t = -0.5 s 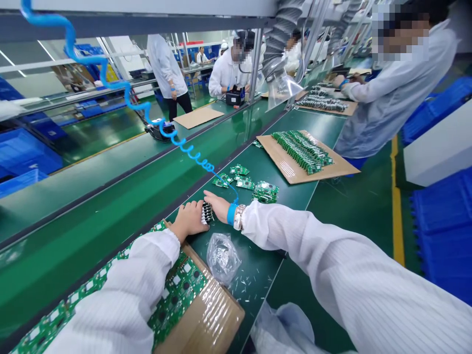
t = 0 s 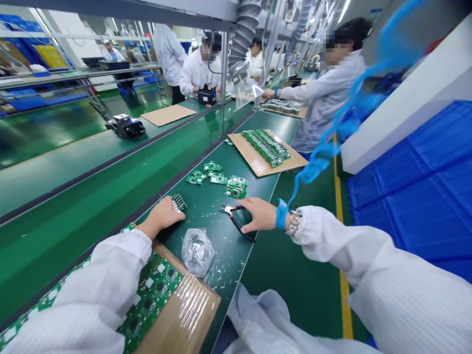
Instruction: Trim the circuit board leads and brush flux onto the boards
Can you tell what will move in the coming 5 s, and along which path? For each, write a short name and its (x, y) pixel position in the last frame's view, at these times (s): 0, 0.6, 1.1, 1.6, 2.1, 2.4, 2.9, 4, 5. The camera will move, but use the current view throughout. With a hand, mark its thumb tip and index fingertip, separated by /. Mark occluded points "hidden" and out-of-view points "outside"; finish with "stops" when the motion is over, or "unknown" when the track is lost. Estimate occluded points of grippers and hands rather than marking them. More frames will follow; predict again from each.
stack of green circuit boards: (178, 204) (160, 226) (171, 273) (183, 294) (166, 292) (151, 330) (183, 337) (194, 295) (198, 310)
black and orange cutting pliers: (236, 214) (238, 213) (252, 294) (226, 260) (180, 171) (182, 161) (228, 304) (218, 275) (231, 272)
left hand: (182, 207)/(178, 203) (167, 221)/(161, 218) (175, 274)/(170, 262) (202, 301)/(191, 267) (174, 282)/(165, 279) (160, 311)/(151, 294) outside/(182, 328) (212, 298)/(197, 285) (214, 321)/(201, 283)
right hand: (242, 231)/(236, 202) (240, 226)/(241, 219) (282, 349)/(249, 335) (249, 278)/(228, 241) (188, 191)/(188, 183) (174, 174)/(180, 174) (253, 310)/(218, 283) (234, 273)/(219, 256) (253, 272)/(230, 249)

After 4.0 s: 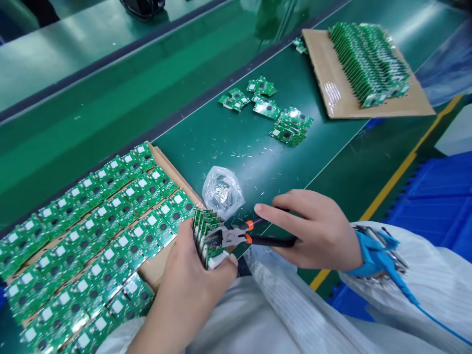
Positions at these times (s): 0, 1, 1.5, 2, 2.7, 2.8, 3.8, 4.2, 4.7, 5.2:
stack of green circuit boards: (209, 239) (213, 256) (216, 271) (215, 271) (221, 270) (222, 271) (231, 276) (241, 280) (232, 283) (230, 281)
black and orange cutting pliers: (249, 233) (268, 236) (264, 255) (258, 258) (257, 260) (258, 260) (267, 268) (281, 268) (288, 260) (273, 259)
left hand: (232, 249)/(213, 229) (233, 279)/(218, 228) (234, 302)/(217, 234) (232, 302)/(224, 241) (237, 306)/(230, 242) (238, 308)/(232, 243) (248, 320)/(244, 267) (252, 322)/(250, 273) (253, 326)/(230, 240) (251, 309)/(233, 235)
right hand: (265, 232)/(252, 210) (294, 240)/(273, 206) (301, 241)/(272, 220) (304, 241)/(268, 229) (303, 236)/(262, 229) (304, 237)/(261, 228) (307, 255)/(276, 239) (313, 268)/(282, 236) (319, 256)/(296, 230) (304, 255)/(281, 232)

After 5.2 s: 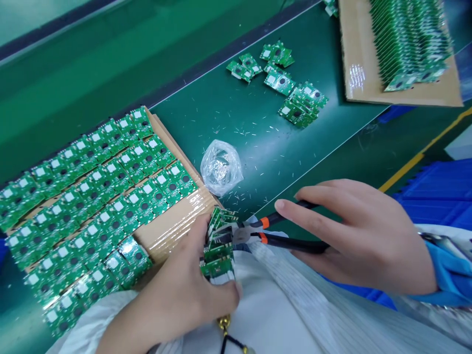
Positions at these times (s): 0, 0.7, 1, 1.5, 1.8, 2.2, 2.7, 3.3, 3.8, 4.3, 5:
stack of green circuit boards: (219, 248) (215, 241) (216, 239) (217, 241) (216, 244) (215, 245) (216, 245) (216, 241) (211, 243) stops
black and orange cutting pliers: (263, 231) (256, 225) (253, 223) (257, 222) (277, 217) (267, 220) (264, 218) (254, 218) (271, 209) (260, 212) (253, 208)
left hand: (236, 272)/(227, 208) (233, 266)/(227, 211) (234, 260)/(225, 208) (234, 262)/(225, 212) (231, 272)/(213, 209) (232, 275)/(212, 208) (235, 273)/(206, 212) (241, 264)/(223, 212) (231, 272)/(205, 211) (228, 276)/(208, 206) (231, 269)/(207, 208)
right hand: (294, 229)/(275, 207) (286, 224)/(269, 202) (283, 224)/(266, 202) (290, 223)/(269, 202) (308, 218)/(288, 194) (299, 217)/(283, 196) (292, 219)/(277, 196) (281, 221)/(266, 200) (290, 214)/(283, 185) (288, 212)/(276, 190) (281, 206)/(270, 187)

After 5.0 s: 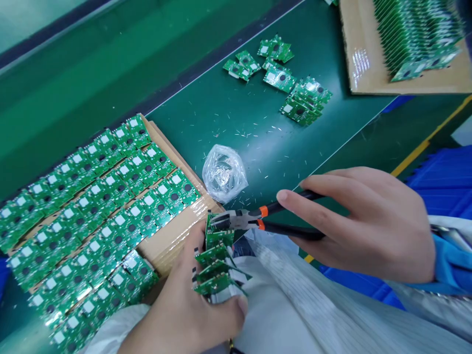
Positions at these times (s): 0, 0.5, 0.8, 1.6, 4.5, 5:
stack of green circuit boards: (218, 259) (221, 257) (222, 252) (213, 266) (222, 272) (222, 277)
black and orange cutting pliers: (262, 218) (257, 218) (254, 217) (272, 217) (261, 218) (257, 218)
left hand: (242, 286)/(212, 217) (244, 281)/(237, 226) (242, 278)/(229, 226) (230, 298)/(209, 231) (224, 297)/(224, 245) unknown
right hand: (291, 214)/(280, 197) (286, 216)/(272, 200) (282, 219)/(269, 199) (309, 214)/(291, 194) (302, 219)/(277, 203) (286, 222)/(271, 198)

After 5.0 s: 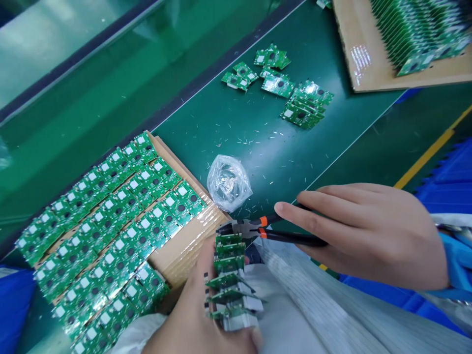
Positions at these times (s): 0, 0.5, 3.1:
stack of green circuit boards: (232, 288) (232, 294) (116, 348)
black and orange cutting pliers: (263, 228) (282, 149) (256, 164)
right hand: (294, 231)/(276, 207) (295, 166)/(296, 133) (188, 264)/(189, 266)

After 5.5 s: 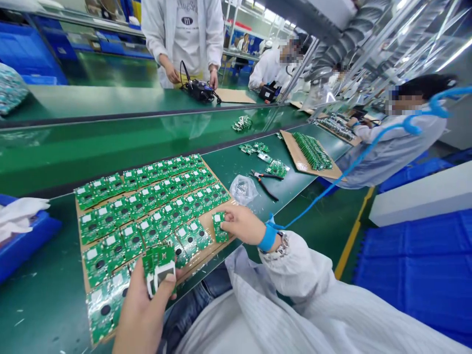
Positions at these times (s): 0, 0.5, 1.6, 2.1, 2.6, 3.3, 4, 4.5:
stack of green circuit boards: hidden (171, 268) (199, 252) (176, 255) (185, 253) (207, 234) (196, 235) (204, 233)
small green circuit board: (220, 226) (208, 227) (209, 224) (209, 224) (209, 224) (209, 224) (209, 224) hidden
small green circuit board: hidden hidden (216, 254) (228, 218) (221, 219) (221, 216) (221, 216) hidden
right hand: (222, 226)/(217, 222) (215, 223)/(208, 215) (213, 258)/(200, 241) (231, 217)/(231, 213) (226, 218)/(221, 218) (207, 242)/(213, 242) (232, 213)/(225, 206) (224, 221)/(221, 216)

